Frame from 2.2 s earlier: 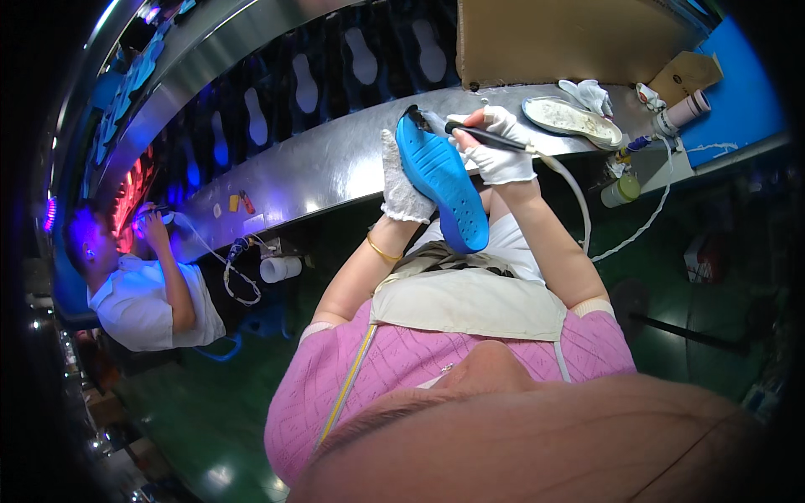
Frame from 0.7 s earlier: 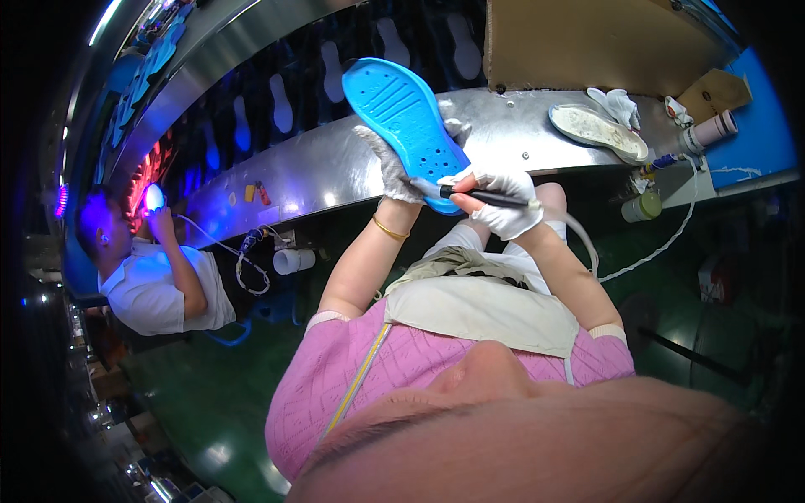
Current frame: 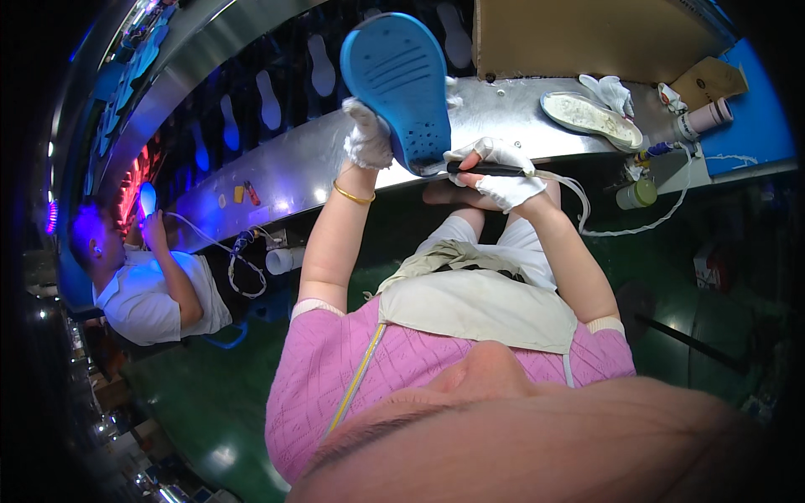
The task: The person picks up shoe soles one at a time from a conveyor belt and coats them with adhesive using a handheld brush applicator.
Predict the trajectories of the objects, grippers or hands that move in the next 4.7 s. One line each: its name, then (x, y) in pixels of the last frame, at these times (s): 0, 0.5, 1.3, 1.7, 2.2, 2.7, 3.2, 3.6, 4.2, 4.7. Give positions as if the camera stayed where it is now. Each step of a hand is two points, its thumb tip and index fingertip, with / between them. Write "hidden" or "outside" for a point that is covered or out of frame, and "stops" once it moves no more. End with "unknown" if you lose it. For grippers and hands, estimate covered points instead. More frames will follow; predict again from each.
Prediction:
black-handled glue brush with hose: (478, 170) (477, 162) (498, 126) (498, 134) (474, 177) (494, 159) (485, 166) (473, 168) (477, 166) (473, 184)
blue shoe sole: (402, 94) (431, 107) (366, 92) (435, 164) (443, 153) (422, 132) (418, 96) (406, 88) (422, 85) (452, 106)
left hand: (339, 113)/(422, 66) (422, 61)/(443, 80) (305, 73)/(379, 65) (403, 137)/(445, 132) (405, 121)/(449, 116) (366, 112)/(426, 95) (360, 123)/(424, 94) (351, 112)/(416, 77) (356, 86)/(423, 78) (405, 77)/(442, 96)
right hand: (461, 182)/(467, 169) (456, 174)/(459, 163) (484, 136)/(490, 123) (477, 133)/(486, 124) (458, 171)/(461, 151) (471, 167)/(474, 157) (460, 175)/(459, 167) (459, 170)/(457, 164) (465, 177)/(468, 166) (460, 200)/(456, 187)

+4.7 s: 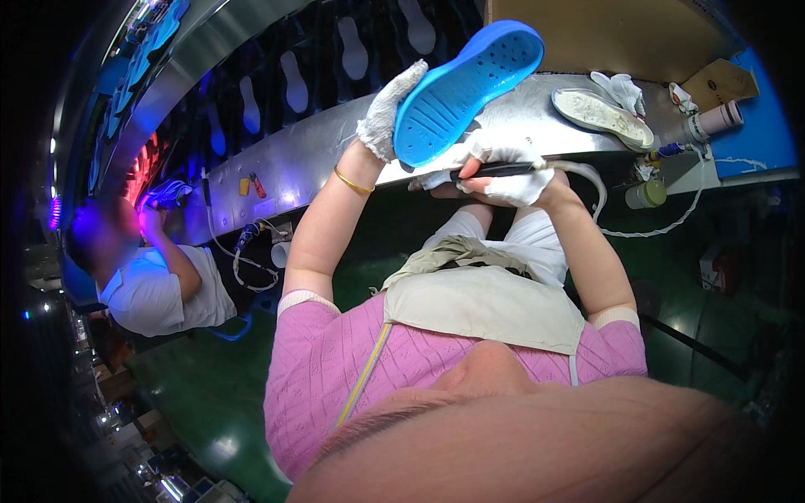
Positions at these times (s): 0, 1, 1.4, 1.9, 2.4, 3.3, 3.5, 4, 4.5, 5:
black-handled glue brush with hose: (484, 172) (478, 166) (473, 169) (540, 83) (526, 98) (497, 164) (540, 133) (525, 125) (514, 111) (518, 108)
blue shoe sole: (463, 94) (438, 85) (452, 105) (457, 140) (449, 128) (374, 71) outside outside stops
blue shoe sole: hidden hidden hidden hidden hidden hidden hidden hidden (179, 11) (155, 41)
left hand: (416, 64)/(453, 84) (391, 83)/(448, 80) (403, 107)/(448, 100) (413, 130)/(473, 127) (407, 129)/(453, 122) (307, 81)/(372, 55) (192, 20)/outside outside (182, 30)/(175, 23) (147, 58)/(143, 64)
right hand: (471, 188)/(466, 174) (457, 170)/(456, 162) (456, 172)/(460, 156) (512, 86)/(520, 80) (517, 111)/(520, 104) (498, 175)/(495, 170) (526, 141)/(530, 135) (516, 140)/(523, 132) (502, 121)/(509, 112) (505, 114)/(512, 105)

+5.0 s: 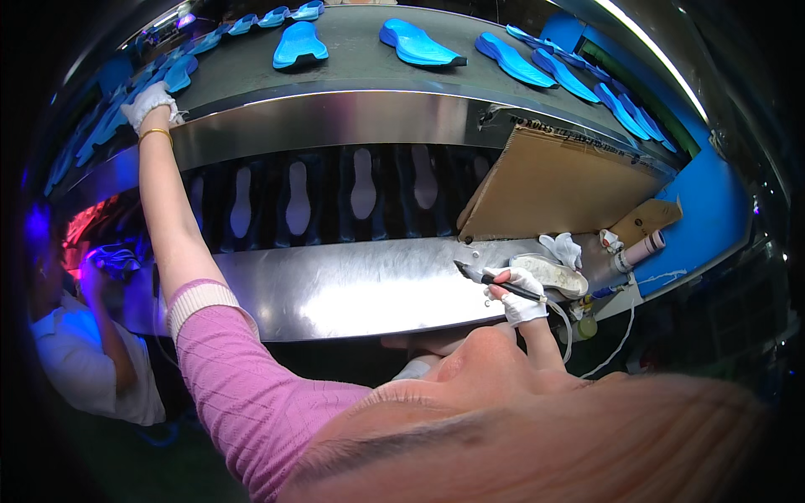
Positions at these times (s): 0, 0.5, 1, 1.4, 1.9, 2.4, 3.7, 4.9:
black-handled glue brush with hose: (501, 283) (504, 280) (528, 299) (517, 318) (485, 328) (478, 349) (494, 330) (485, 320)
blue shoe sole: (176, 75) (192, 65) (397, 348) (440, 360) (455, 344) (439, 348) (421, 276) (450, 283)
left hand: (161, 90)/(153, 93) (184, 54)/(175, 47) (379, 192)/(381, 268) (392, 309)/(463, 312) (413, 297)/(454, 293) (401, 294)/(441, 295) (364, 285)/(443, 248) (464, 249)/(454, 258)
right hand: (488, 288)/(495, 280) (488, 286)/(496, 274) (512, 300)/(520, 294) (498, 322)/(508, 312) (473, 328)/(483, 315) (461, 358)/(464, 345) (488, 333)/(486, 332) (478, 339)/(475, 328)

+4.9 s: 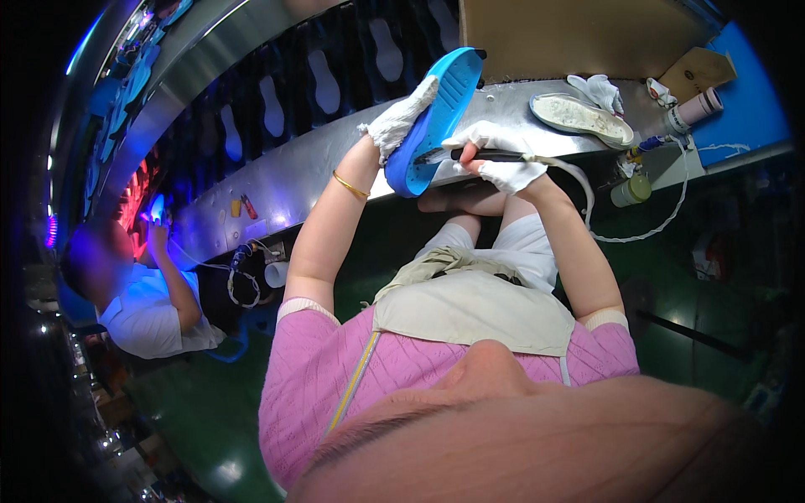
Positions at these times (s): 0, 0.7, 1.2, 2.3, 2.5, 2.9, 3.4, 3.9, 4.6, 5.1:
black-handled glue brush with hose: (473, 156) (506, 137) (486, 146) (475, 178) (508, 155) (488, 171) (474, 183) (478, 180) (481, 166) (491, 159)
blue shoe sole: (435, 122) (376, 104) (452, 173) (413, 133) (436, 113) (422, 98) (417, 96) (414, 93) (460, 109) (467, 135)
left hand: (433, 81)/(444, 98) (341, 82)/(382, 72) (414, 137)/(456, 133) (359, 104)/(416, 92) (372, 124)/(440, 104) (366, 122)/(424, 93) (360, 108)/(423, 79) (350, 92)/(415, 76) (413, 78)/(448, 96) (446, 101)/(462, 121)
right hand: (467, 178)/(464, 166) (496, 146)/(501, 131) (467, 144)/(478, 132) (459, 186)/(461, 177) (486, 160)/(489, 150) (471, 170)/(471, 161) (462, 186)/(461, 176) (470, 181)/(469, 171) (470, 181)/(471, 169) (486, 173)/(486, 164)

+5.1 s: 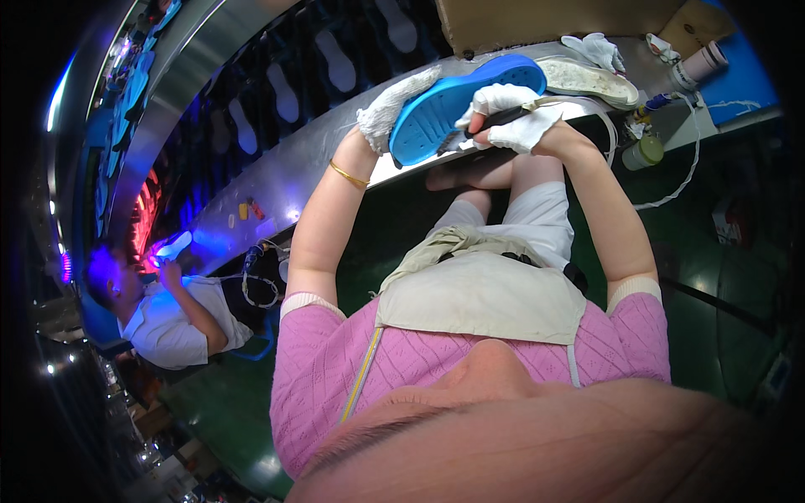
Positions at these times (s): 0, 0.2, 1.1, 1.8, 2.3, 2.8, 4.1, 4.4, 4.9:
black-handled glue brush with hose: (484, 124) (482, 116) (496, 132) (479, 130) (490, 103) (482, 108) (481, 94) (495, 101) (503, 130)
blue shoe sole: (458, 104) (462, 102) (420, 100) (399, 91) (334, 74) outside outside stops
blue shoe sole: hidden hidden hidden hidden hidden (134, 76) (139, 83) (175, 110) (427, 186)
left hand: (430, 71)/(452, 91) (421, 73)/(466, 86) (374, 103)/(422, 90) (343, 100)/(400, 82) (263, 98)/(336, 55) (211, 12)/outside (141, 87)/(131, 88) (67, 177)/(88, 112) (359, 133)/(425, 120)
right hand: (481, 140)/(479, 130) (477, 129)/(479, 119) (489, 136)/(485, 129) (470, 136)/(462, 130) (481, 116)/(482, 105) (473, 117)/(477, 101) (467, 100)/(474, 88) (478, 104)/(487, 94) (479, 138)/(491, 125)

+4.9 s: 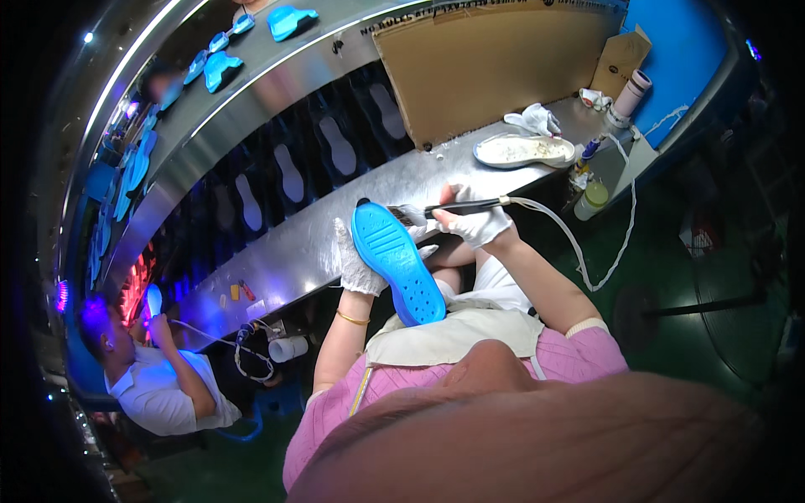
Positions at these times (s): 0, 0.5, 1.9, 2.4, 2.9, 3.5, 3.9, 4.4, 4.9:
black-handled glue brush with hose: (453, 207) (410, 201) (429, 230) (433, 212) (427, 222) (431, 215) (434, 197) (446, 195) (439, 215)
blue shoe sole: (398, 263) (409, 241) (381, 207) (343, 191) (364, 177) (397, 188) (392, 186) (367, 215) (409, 230)
left hand: (340, 221)/(392, 208) (347, 212)/(385, 192) (339, 211)/(392, 188) (303, 209)/(359, 160) (323, 196)/(381, 158) (393, 155)/(400, 168) (386, 153)/(396, 167) (337, 189)/(376, 186) (370, 209)/(405, 199)
right hand: (434, 217)/(443, 205) (399, 212)/(404, 202) (418, 236)/(416, 228) (421, 219)/(422, 218) (423, 233)/(422, 223) (422, 229)/(419, 223) (433, 209)/(430, 205) (433, 201)/(437, 190) (420, 217)/(424, 202)

